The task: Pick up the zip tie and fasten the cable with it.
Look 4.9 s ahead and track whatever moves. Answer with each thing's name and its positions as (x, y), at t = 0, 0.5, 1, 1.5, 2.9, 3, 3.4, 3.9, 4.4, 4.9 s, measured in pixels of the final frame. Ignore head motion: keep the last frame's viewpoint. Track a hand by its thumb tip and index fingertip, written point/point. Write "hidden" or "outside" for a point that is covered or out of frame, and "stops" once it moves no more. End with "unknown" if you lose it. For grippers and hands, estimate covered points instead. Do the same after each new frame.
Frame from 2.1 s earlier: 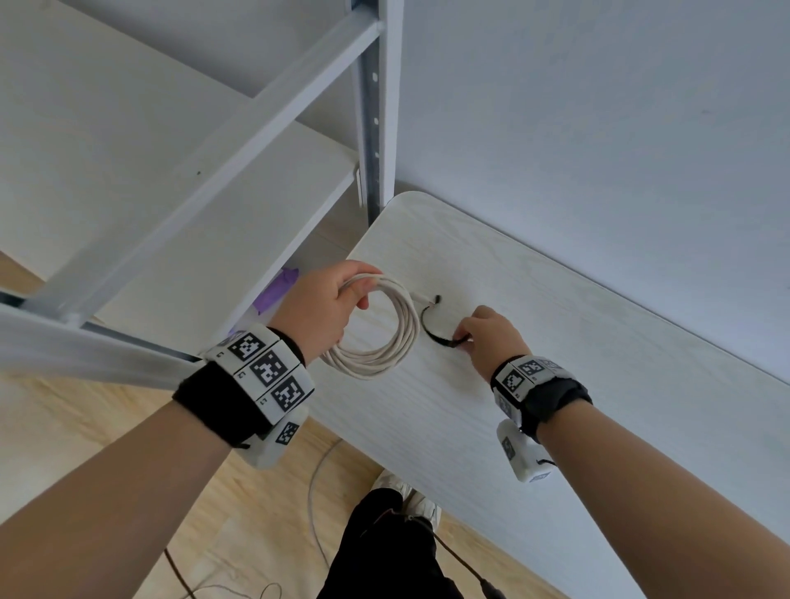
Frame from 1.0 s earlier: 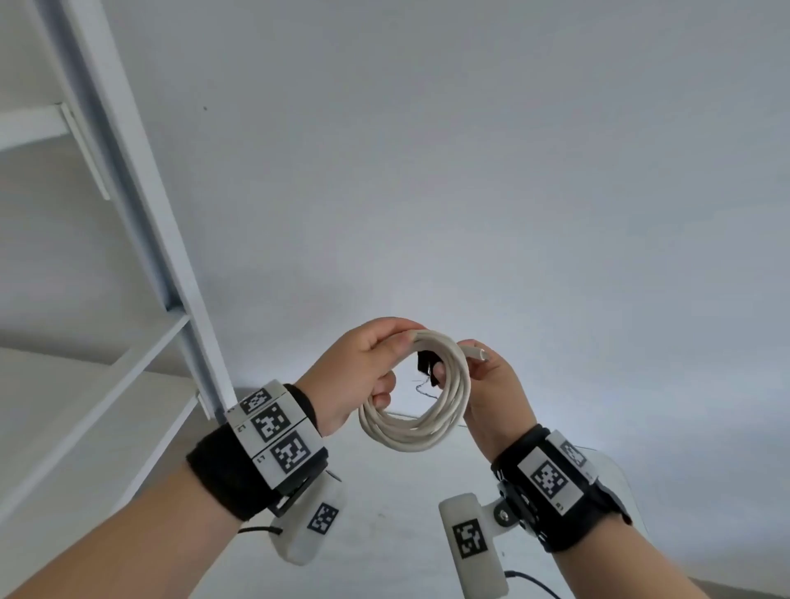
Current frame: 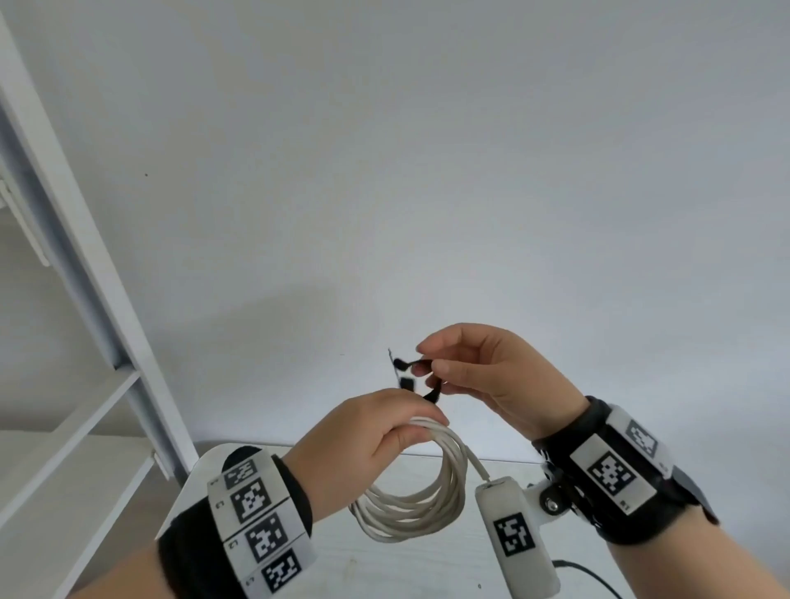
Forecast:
coiled white cable: (411, 482) (403, 491) (399, 499) (389, 491) (392, 503) (388, 502) (386, 426) (398, 397) (391, 394) (394, 410)
black cable tie strap: (422, 380) (421, 383) (421, 384) (424, 389) (407, 423) (401, 423) (380, 374) (394, 349) (390, 352) (398, 352)
left hand: (433, 423)/(453, 411) (425, 428)/(443, 423) (415, 433)/(436, 431) (405, 429)/(429, 422) (415, 430)/(437, 438) (414, 430)/(434, 436) (392, 366)/(408, 372) (402, 339)/(417, 343) (393, 339)/(410, 341) (393, 353)/(411, 354)
right hand: (433, 368)/(419, 354) (420, 365)/(405, 335) (428, 360)/(426, 343) (436, 347)/(438, 357) (425, 405)/(409, 414) (419, 408)/(410, 409) (415, 387)/(409, 386) (400, 414)/(382, 404) (400, 409)/(367, 384) (414, 355)/(411, 356)

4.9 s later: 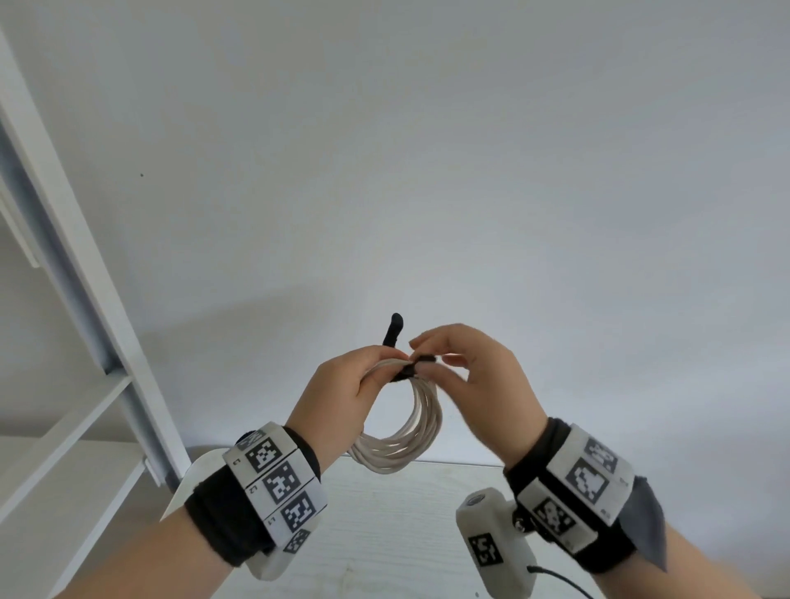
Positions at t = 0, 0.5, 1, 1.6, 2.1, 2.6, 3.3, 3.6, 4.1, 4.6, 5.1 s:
coiled white cable: (395, 420) (408, 443) (411, 432) (415, 442) (422, 443) (395, 451) (391, 431) (388, 424) (388, 422) (402, 448) (389, 520)
black cable tie strap: (400, 361) (415, 374) (408, 369) (414, 384) (423, 377) (405, 387) (401, 381) (396, 375) (402, 371) (413, 405) (396, 483)
left hand: (394, 361)/(413, 363) (405, 384)/(426, 386) (398, 383)/(415, 369) (405, 388)/(421, 377) (412, 385)/(418, 383) (405, 390)/(401, 393) (391, 362)/(386, 371) (391, 358)/(384, 366) (389, 352)/(382, 360) (401, 400)/(397, 400) (370, 488)/(371, 479)
right hand: (416, 364)/(414, 365) (421, 365)/(425, 371) (417, 364)/(422, 366) (410, 388)/(390, 384) (413, 383)/(405, 401) (420, 374)/(401, 367) (411, 371)/(410, 373) (408, 380)/(400, 381) (399, 378)/(382, 364) (408, 411)/(400, 401) (394, 485)/(388, 479)

